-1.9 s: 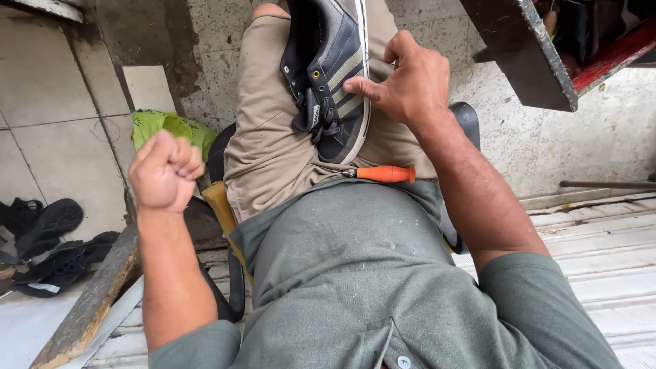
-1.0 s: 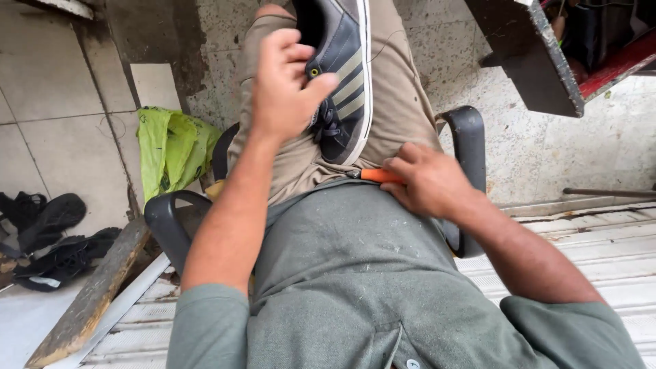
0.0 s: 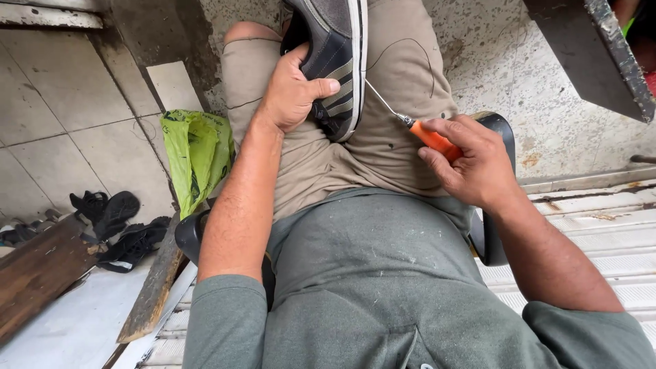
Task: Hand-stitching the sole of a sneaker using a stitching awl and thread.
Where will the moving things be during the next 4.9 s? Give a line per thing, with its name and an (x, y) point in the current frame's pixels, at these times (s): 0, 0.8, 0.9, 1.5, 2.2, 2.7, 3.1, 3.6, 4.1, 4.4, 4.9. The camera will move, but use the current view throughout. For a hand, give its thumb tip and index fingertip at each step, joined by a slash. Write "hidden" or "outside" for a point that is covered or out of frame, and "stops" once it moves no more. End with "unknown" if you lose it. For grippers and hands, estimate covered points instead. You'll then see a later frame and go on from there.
gray and black striped sneaker: (334, 51) (334, 55) (334, 55) (337, 56) (335, 56) (333, 55) (331, 53) (329, 54) (329, 47) (356, 89) (347, 90)
orange-handled stitching awl: (424, 133) (422, 129) (417, 126) (407, 101) (404, 102) (410, 102) (412, 101) (409, 103) (414, 121) (417, 134) (423, 111)
left hand: (342, 85)/(339, 53) (342, 87)/(339, 55) (342, 86)/(339, 56) (342, 87)/(342, 65) (341, 89)/(344, 64) (341, 90)/(344, 65) (341, 87)/(342, 65) (340, 86)/(341, 66) (338, 87)/(337, 64) (355, 118)/(360, 95) (355, 118)/(358, 103)
right hand: (423, 148)/(424, 123) (425, 143)/(424, 120) (425, 140)/(422, 116) (423, 119)/(410, 94) (408, 116)/(384, 86) (418, 119)/(384, 89) (418, 130)/(387, 87) (413, 119)/(381, 86) (413, 121)/(388, 88) (442, 160)/(423, 123) (438, 122)/(396, 104)

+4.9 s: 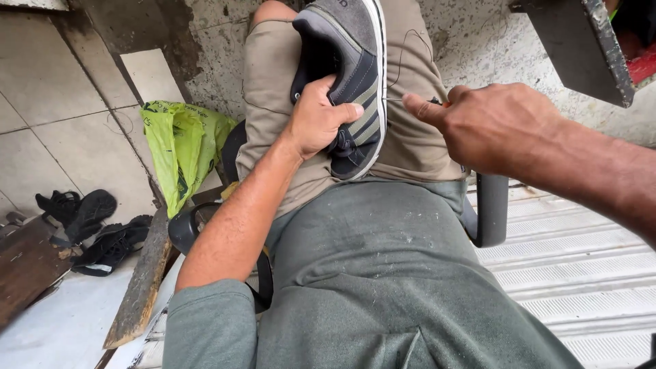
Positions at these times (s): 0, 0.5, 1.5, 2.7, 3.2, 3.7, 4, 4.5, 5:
gray and black striped sneaker: (354, 82) (349, 77) (353, 73) (360, 87) (358, 88) (353, 82) (359, 108) (352, 94) (356, 83)
orange-handled stitching awl: (435, 103) (423, 99) (403, 92) (491, 121) (491, 110) (488, 108) (490, 114) (486, 117) (401, 102)
thin black thread: (410, 34) (410, 34) (410, 34) hidden hidden (314, 103) hidden hidden hidden
left hand: (362, 110)/(364, 94) (367, 104)/(363, 91) (371, 98)/(364, 87) (366, 103)/(340, 80) (346, 111)/(337, 100) (220, 143)/(241, 146) (362, 111)/(337, 123) (392, 107)/(365, 109) (387, 115)/(345, 88)
right hand: (449, 113)/(404, 96) (435, 112)/(388, 98) (437, 103)/(404, 88) (395, 103)/(421, 95) (393, 91)/(421, 81) (390, 91)/(418, 82) (393, 91)/(415, 82) (392, 91)/(411, 86) (392, 107)/(398, 90)

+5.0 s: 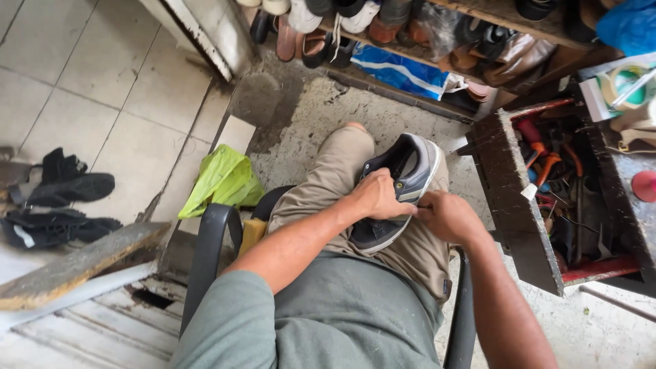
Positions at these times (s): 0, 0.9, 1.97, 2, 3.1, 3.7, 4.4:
orange-handled stitching awl: (424, 208) (527, 267) (400, 274) stops
thin black thread: hidden hidden (436, 202) (435, 202) (429, 225) (440, 198) (421, 196)
left hand: (415, 208)/(391, 188) (415, 203)/(400, 177) (411, 203)/(403, 193) (411, 203)/(403, 192) (407, 203)/(399, 192) (406, 201)/(392, 197) (392, 206)/(374, 193)
right hand: (415, 213)/(420, 209) (466, 233)/(454, 231) (447, 207)/(464, 197) (447, 205)/(463, 196) (446, 241)/(461, 238) (476, 221)/(486, 184) (429, 193)/(434, 203)

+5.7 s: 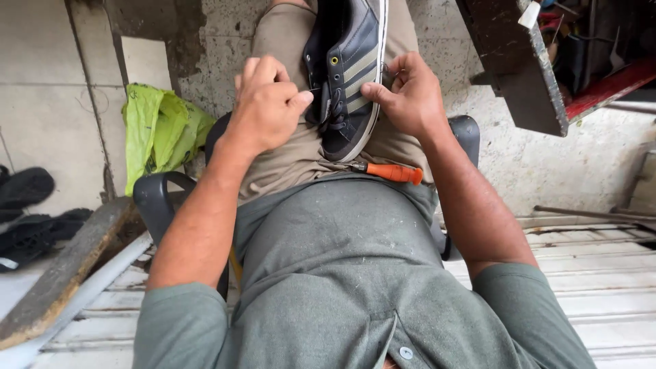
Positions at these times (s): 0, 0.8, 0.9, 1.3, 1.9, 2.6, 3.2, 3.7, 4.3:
gray and black striped sneaker: (350, 70) (345, 80) (345, 81) (344, 75) (352, 71) (355, 69) (351, 67) (351, 70) (360, 58)
thin black thread: (314, 89) (286, 127) (287, 129) hidden hidden hidden (307, 94) (348, 93) (391, 92)
left hand: (311, 96)/(290, 111) (239, 143)/(238, 172) (239, 154)/(234, 181) (207, 171)/(204, 195) (335, 89)/(305, 41) (357, 104)/(348, 80) (285, 82)/(276, 71) (271, 81)/(228, 23) (364, 80)/(366, 65)
right hand: (363, 88)/(390, 78) (355, 98)/(385, 85) (353, 102)/(380, 88) (361, 96)/(371, 75) (357, 99)/(388, 87) (360, 98)/(400, 79) (358, 95)/(396, 81) (431, 51)/(470, 22) (407, 191)/(404, 183)

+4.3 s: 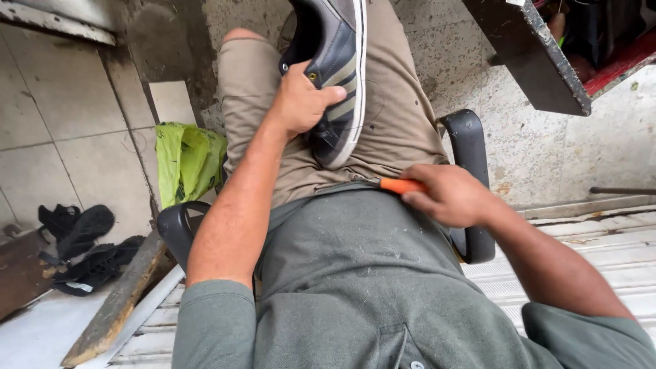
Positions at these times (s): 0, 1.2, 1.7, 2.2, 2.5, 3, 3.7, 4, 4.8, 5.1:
gray and black striped sneaker: (333, 72) (324, 73) (326, 77) (330, 70) (333, 67) (349, 58) (339, 57) stops
orange-handled stitching awl: (398, 186) (406, 136) (409, 114) (384, 79) (398, 82) (394, 85) (389, 89) stops
left hand: (344, 91)/(345, 75) (331, 94)/(332, 67) (334, 97)/(336, 74) (338, 100)/(340, 84) (339, 100)/(342, 86) (350, 99)/(350, 73) (343, 96)/(342, 66) stops
right hand: (405, 196)/(404, 187) (405, 147)/(402, 120) (420, 127)/(410, 108) (420, 92)/(387, 74) (423, 98)/(389, 78) (418, 105)/(400, 84) (400, 101)/(394, 84) (397, 102)/(391, 84) (405, 98)/(380, 75) (394, 113)/(388, 92)

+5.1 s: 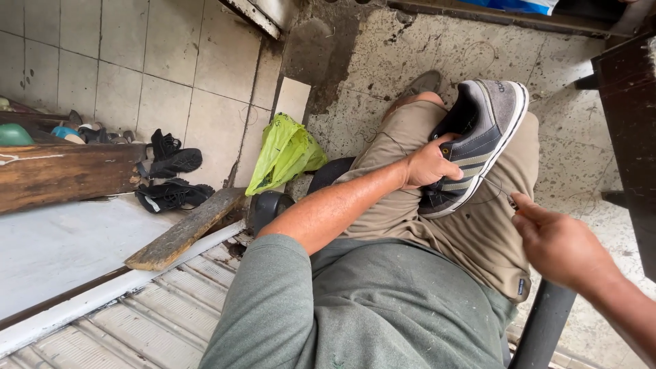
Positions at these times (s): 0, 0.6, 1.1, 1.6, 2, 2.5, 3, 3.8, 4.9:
gray and black striped sneaker: (477, 147) (486, 143) (478, 147) (462, 163) (458, 162) (460, 164) (460, 161) (457, 167) (454, 167)
orange-handled stitching awl: (514, 203) (497, 182) (512, 193) (527, 204) (489, 186) (527, 205) (574, 227) (558, 237) (556, 240)
thin black thread: (496, 195) hidden hidden (509, 170) hidden hidden hidden (422, 159) hidden
left hand: (460, 176)/(470, 151) (468, 173)/(470, 136) (469, 164)/(464, 157) (465, 178)/(465, 172) (461, 178)/(462, 157) (462, 173)/(458, 151) (461, 177)/(458, 158) (398, 148)/(393, 149) (479, 187)/(454, 187)
right hand: (512, 222)/(511, 199) (509, 209)/(505, 180) (491, 174)/(497, 178) (532, 170)/(538, 157) (480, 184)/(492, 176) (470, 189)/(489, 181) (467, 185)/(510, 189) (486, 192)/(492, 193) (486, 189)/(495, 193)

